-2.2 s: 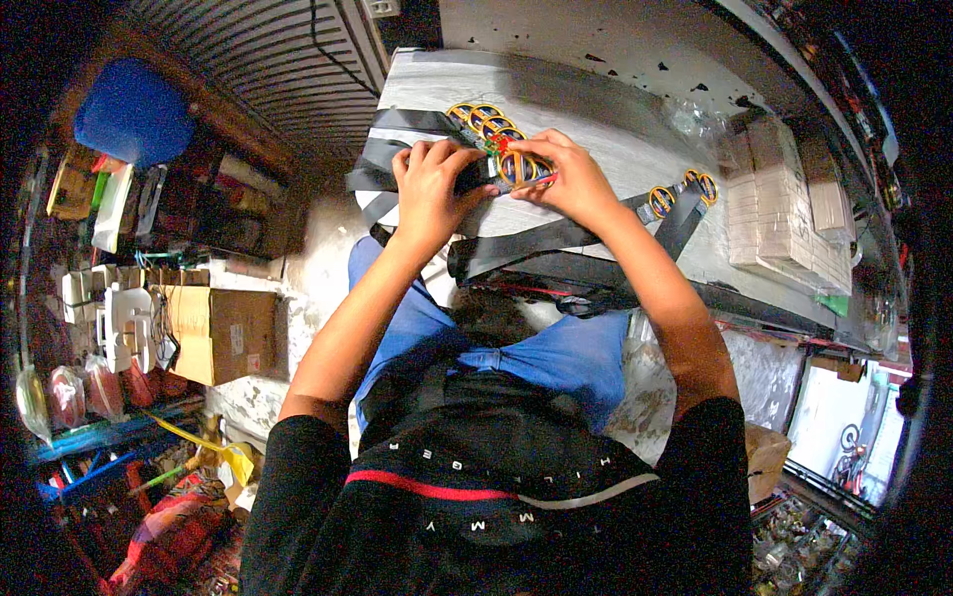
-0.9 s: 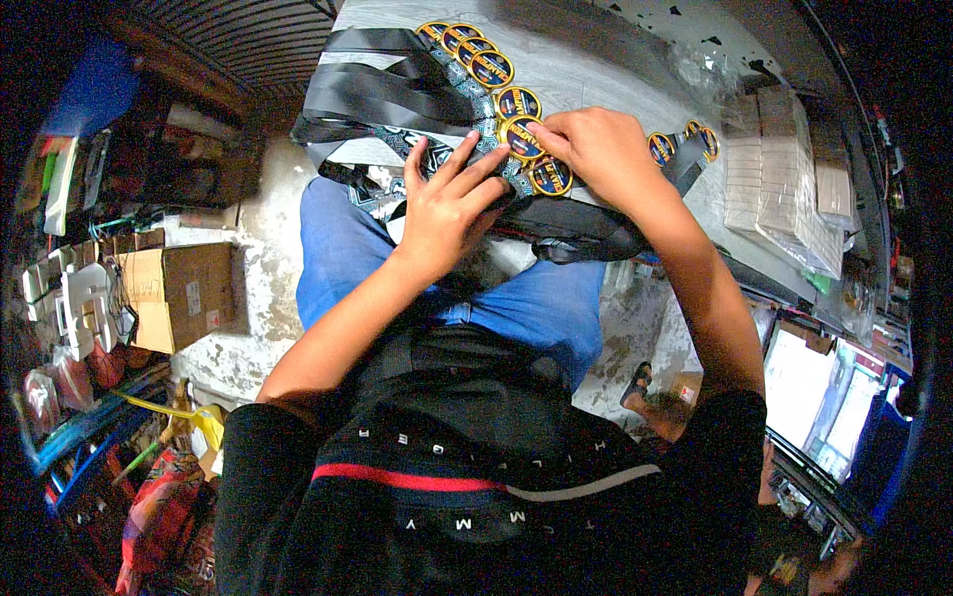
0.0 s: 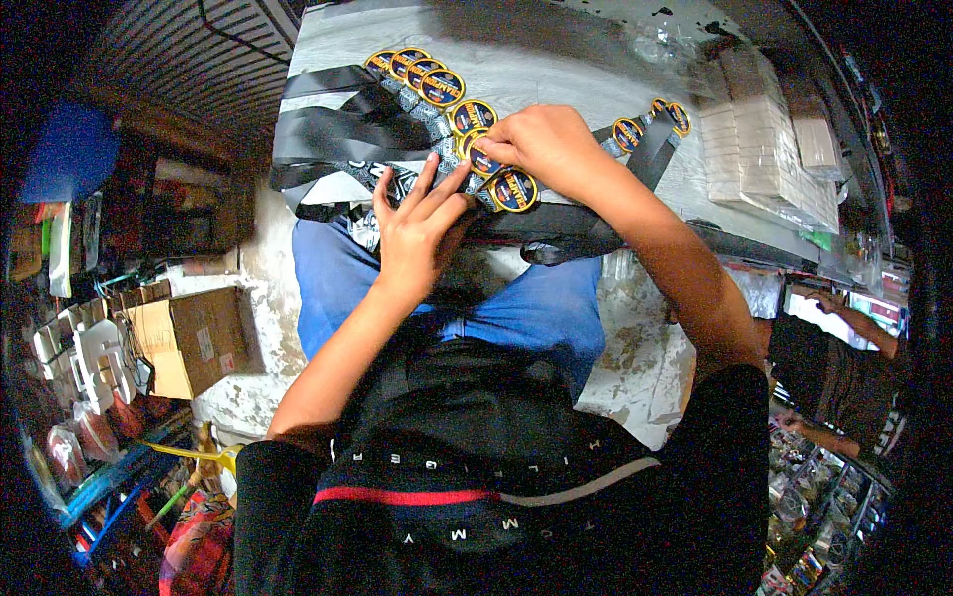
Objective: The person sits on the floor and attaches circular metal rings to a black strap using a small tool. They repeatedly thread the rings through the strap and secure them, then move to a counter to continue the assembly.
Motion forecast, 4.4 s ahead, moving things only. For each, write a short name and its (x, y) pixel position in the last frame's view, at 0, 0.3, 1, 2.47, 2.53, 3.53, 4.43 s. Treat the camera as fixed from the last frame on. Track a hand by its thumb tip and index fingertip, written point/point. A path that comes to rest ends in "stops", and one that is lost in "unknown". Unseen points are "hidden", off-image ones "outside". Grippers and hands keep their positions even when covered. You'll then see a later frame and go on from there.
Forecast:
left hand: (463, 219)/(460, 208) (458, 219)/(459, 208) (453, 219)/(455, 205) (447, 219)/(454, 206) (448, 217)/(454, 206) (453, 218)/(453, 207) (458, 171)/(447, 154)
right hand: (479, 151)/(497, 148) (476, 153)/(501, 151) (474, 157)/(504, 152) (474, 153)/(498, 152) (475, 153)/(499, 151) (473, 156)/(503, 153) (525, 190)/(527, 165)

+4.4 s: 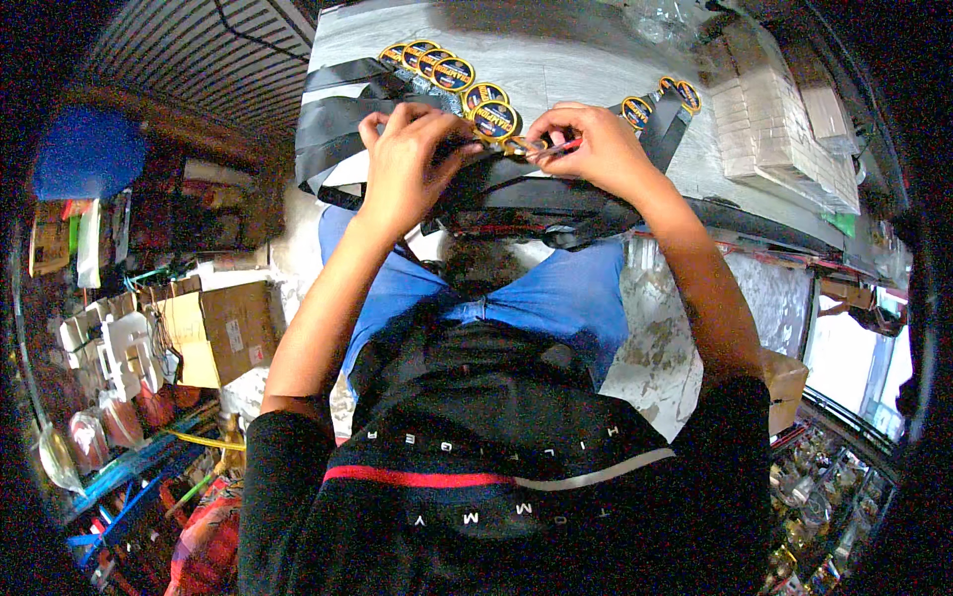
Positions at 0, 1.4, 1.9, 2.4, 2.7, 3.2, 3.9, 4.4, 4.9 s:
red and blue thread snips: (555, 149) (503, 162) (492, 165) (487, 166) (486, 165) (486, 167) (515, 164) (514, 208) (698, 173)
gold-rimmed medal with black ribbon: (520, 146) (497, 189) (484, 192) (486, 194) (486, 194) (483, 195) (492, 199) (500, 212) (690, 191)
left hand: (471, 150)/(460, 134) (466, 171)/(468, 174) (472, 178)/(461, 178) (466, 185)/(449, 174) (468, 185)/(451, 173) (465, 185)/(448, 172) (464, 190)/(459, 180) (458, 190)/(452, 176) (447, 207)/(450, 199)
right hand: (538, 167)/(539, 143) (512, 153)/(529, 167) (498, 153)/(525, 170) (492, 155)/(516, 175) (491, 155)/(517, 174) (492, 156)/(512, 175) (509, 179)/(514, 170) (498, 222)/(482, 184) (689, 203)/(679, 188)

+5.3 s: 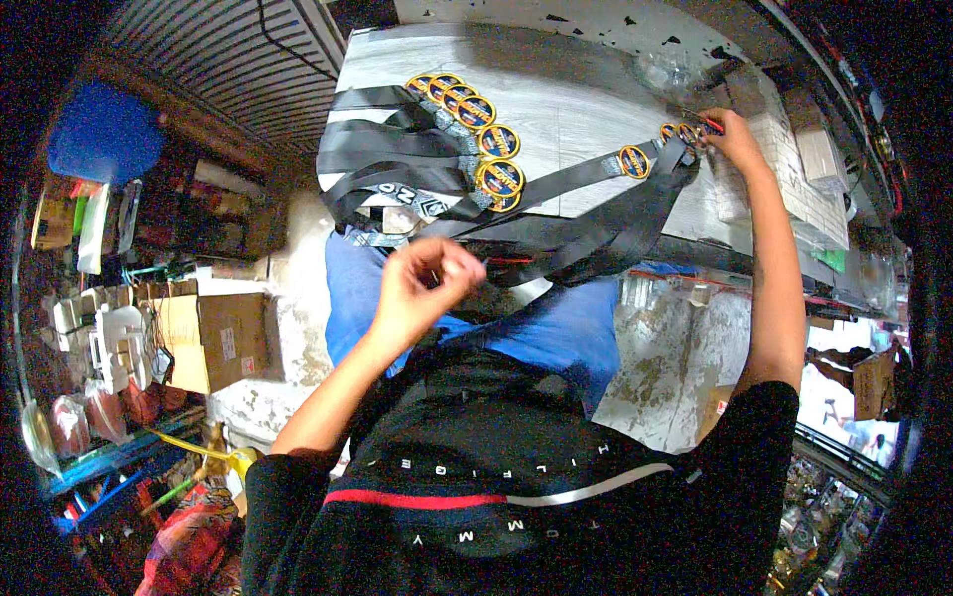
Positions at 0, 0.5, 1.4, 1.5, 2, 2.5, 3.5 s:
red and blue thread snips: (706, 122) (513, 171) (495, 216) (483, 189) (489, 206) (489, 206) (494, 199)
gold-rimmed medal with black ribbon: (500, 179) (490, 161) (446, 214) (451, 217) (452, 221) stops
left hand: (475, 272)/(471, 260) (447, 183)/(458, 153) (444, 180)/(433, 183) (439, 182)/(428, 188) (431, 189)/(420, 187) (433, 194)/(422, 194) (434, 194)/(422, 196)
right hand: (702, 136)/(699, 108) (497, 183)/(490, 143) (465, 229)/(482, 208) (483, 194)/(488, 204) (475, 184)/(467, 218) (473, 187)/(470, 221) (481, 187)/(483, 218)

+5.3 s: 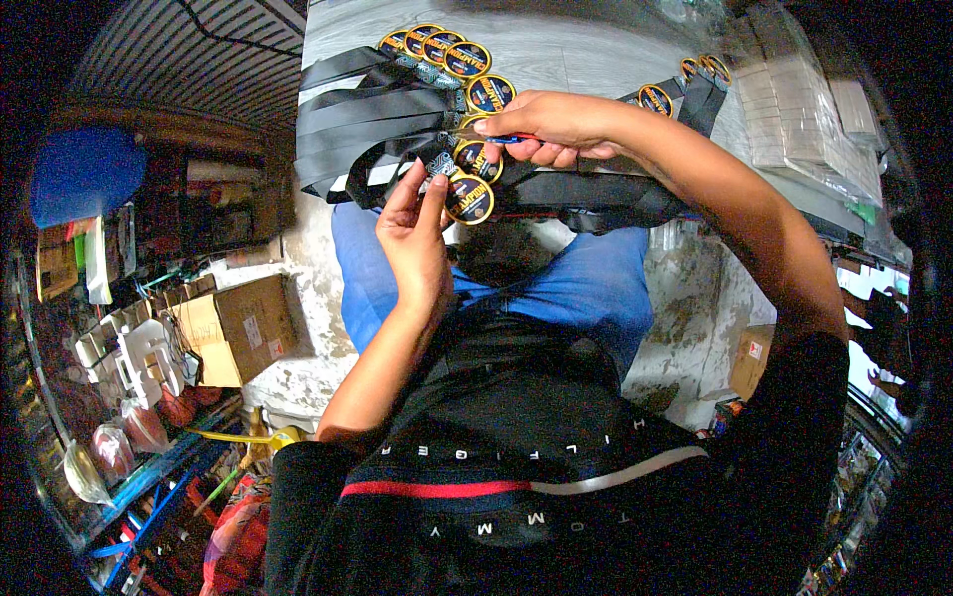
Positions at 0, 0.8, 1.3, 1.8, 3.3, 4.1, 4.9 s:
red and blue thread snips: (499, 139) (498, 142) (517, 174) (759, 151) (478, 123) stops
gold-rimmed medal with black ribbon: (469, 200) (461, 189) (467, 198) (741, 183) hidden hidden hidden
left hand: (440, 175)/(422, 156) (432, 171)/(423, 167) (430, 200)/(412, 190) (463, 298)/(454, 290) (450, 155)/(446, 146) (452, 157)/(447, 149) (450, 164)/(447, 153)
right hand: (473, 127)/(495, 163) (479, 163)/(486, 130) (471, 204)/(477, 162) (747, 174)/(733, 143) (471, 117)/(514, 139) stops

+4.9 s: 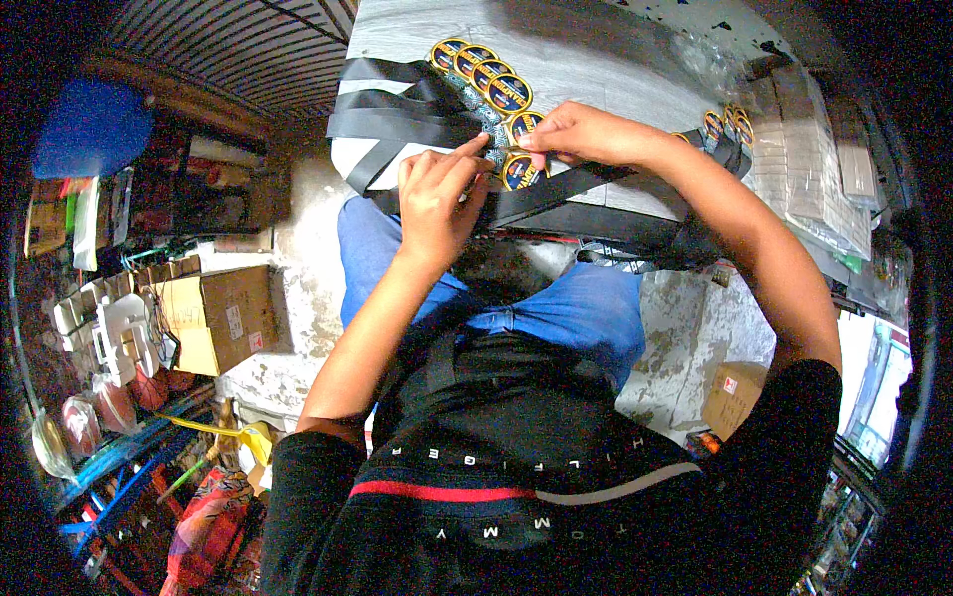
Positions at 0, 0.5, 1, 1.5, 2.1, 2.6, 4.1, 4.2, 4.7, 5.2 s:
red and blue thread snips: (512, 148) (512, 119) (507, 119) (504, 124) (558, 125) (537, 119) (531, 115) (541, 122) (484, 119) (476, 125)
gold-rimmed medal with black ribbon: (523, 171) (523, 171) (523, 171) (523, 171) (526, 175) (521, 146) hidden hidden hidden hidden
left hand: (482, 182)/(483, 171) (484, 178)/(490, 156) (485, 179)/(491, 161) (485, 177)/(493, 159) (487, 179)/(485, 167) (477, 153)/(468, 139) (459, 144)/(465, 123) (457, 153)/(468, 133) (465, 171)/(471, 145) (466, 173)/(474, 147)
right hand: (517, 144)/(542, 172) (509, 117)/(545, 140) (503, 119)/(538, 135) (502, 122)/(533, 136) (533, 153)/(546, 117) (505, 152)/(510, 150) (528, 133)/(508, 101) (524, 140)/(514, 111) (482, 116)/(531, 122) (471, 124)/(527, 123)

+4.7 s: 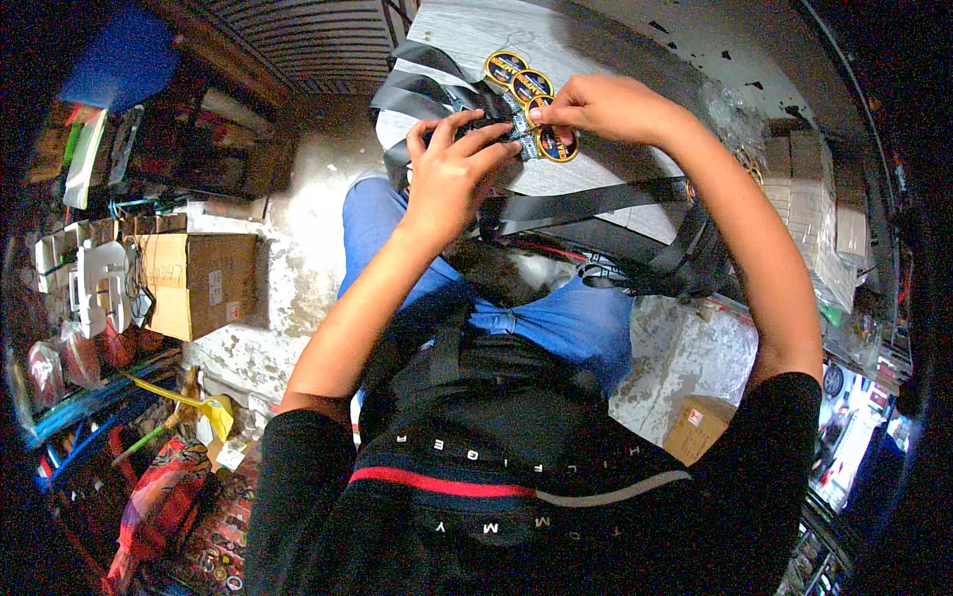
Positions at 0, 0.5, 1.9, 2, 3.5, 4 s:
red and blue thread snips: (530, 124) (523, 128) (522, 135) (522, 135) (517, 111) (514, 112)
right hand: (531, 121)/(571, 137) (520, 126)/(569, 137) (529, 133)/(567, 145) (529, 134)/(566, 145) (517, 114)/(562, 116) (516, 111)/(557, 122)

